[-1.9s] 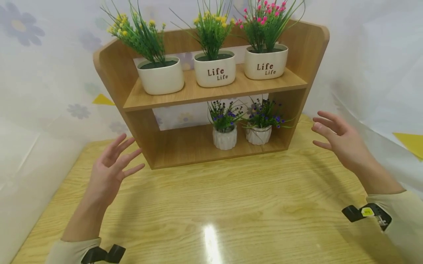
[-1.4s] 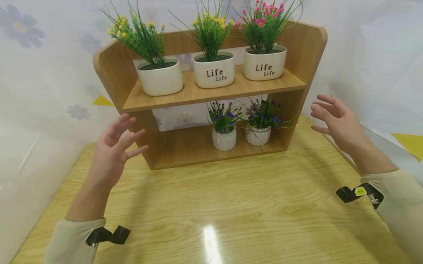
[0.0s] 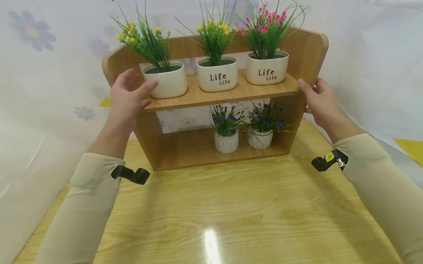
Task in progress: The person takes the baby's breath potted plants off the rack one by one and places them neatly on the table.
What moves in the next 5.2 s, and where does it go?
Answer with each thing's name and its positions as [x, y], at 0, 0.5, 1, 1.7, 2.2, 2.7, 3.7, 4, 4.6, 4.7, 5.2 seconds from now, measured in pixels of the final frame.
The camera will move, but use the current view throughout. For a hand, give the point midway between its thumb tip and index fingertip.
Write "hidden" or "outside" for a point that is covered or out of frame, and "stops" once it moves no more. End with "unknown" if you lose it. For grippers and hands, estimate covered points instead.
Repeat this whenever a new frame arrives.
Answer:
yellow flower plant in plain white oval pot: [165, 76] [165, 76] [165, 75] [165, 76] [167, 75] [167, 76] [169, 92] [162, 102] [156, 134] [154, 137] [148, 151]
left hand: [147, 73] [154, 69] [158, 71] [158, 72] [159, 72] [160, 71] [161, 88] [156, 104] [149, 136] [148, 139] [141, 155]

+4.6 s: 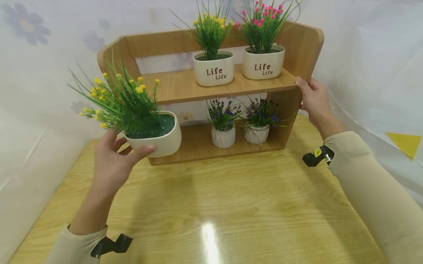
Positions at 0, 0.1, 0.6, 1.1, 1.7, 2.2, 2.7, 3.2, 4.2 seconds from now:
yellow flower plant in plain white oval pot: [152, 129] [151, 132] [144, 146] [131, 160] [111, 172] [102, 180] [95, 184] stops
left hand: [145, 131] [144, 134] [138, 151] [126, 165] [105, 175] [95, 182] [88, 187] [87, 188] [84, 188]

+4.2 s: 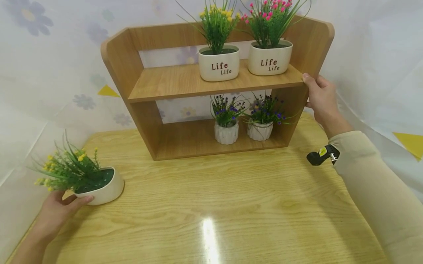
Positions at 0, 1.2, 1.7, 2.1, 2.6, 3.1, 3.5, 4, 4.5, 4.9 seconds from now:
left hand: [86, 182] [77, 200] [76, 207] [89, 206] [130, 186] [166, 167] [180, 153] [193, 129] [204, 94] [205, 61]

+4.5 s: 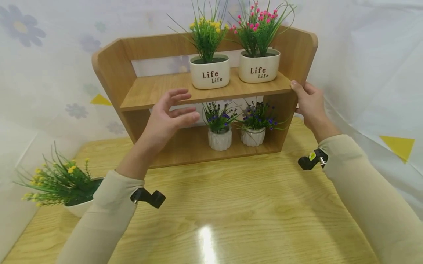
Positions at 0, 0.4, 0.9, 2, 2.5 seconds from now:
left hand: [195, 102] [195, 69] [196, 60] [203, 62] [203, 62]

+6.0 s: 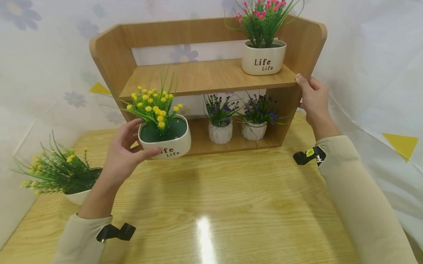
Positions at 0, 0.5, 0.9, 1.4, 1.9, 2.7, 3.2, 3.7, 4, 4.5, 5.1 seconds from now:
yellow flower plant in white 'Life' pot: [164, 131] [150, 147] [146, 156] [142, 167] [139, 173] [139, 174] stops
left hand: [153, 134] [142, 150] [139, 159] [133, 168] [130, 173] [131, 175] [132, 178] [130, 177] [129, 177] [125, 186] [131, 205]

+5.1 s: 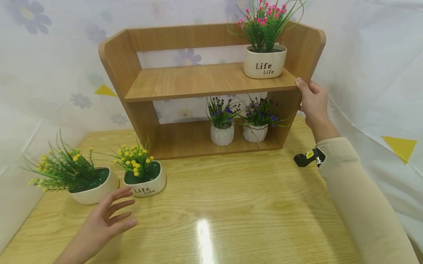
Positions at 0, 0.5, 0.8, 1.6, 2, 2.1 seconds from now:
left hand: [135, 203] [165, 192] [186, 178] [224, 130] [242, 98] [243, 93]

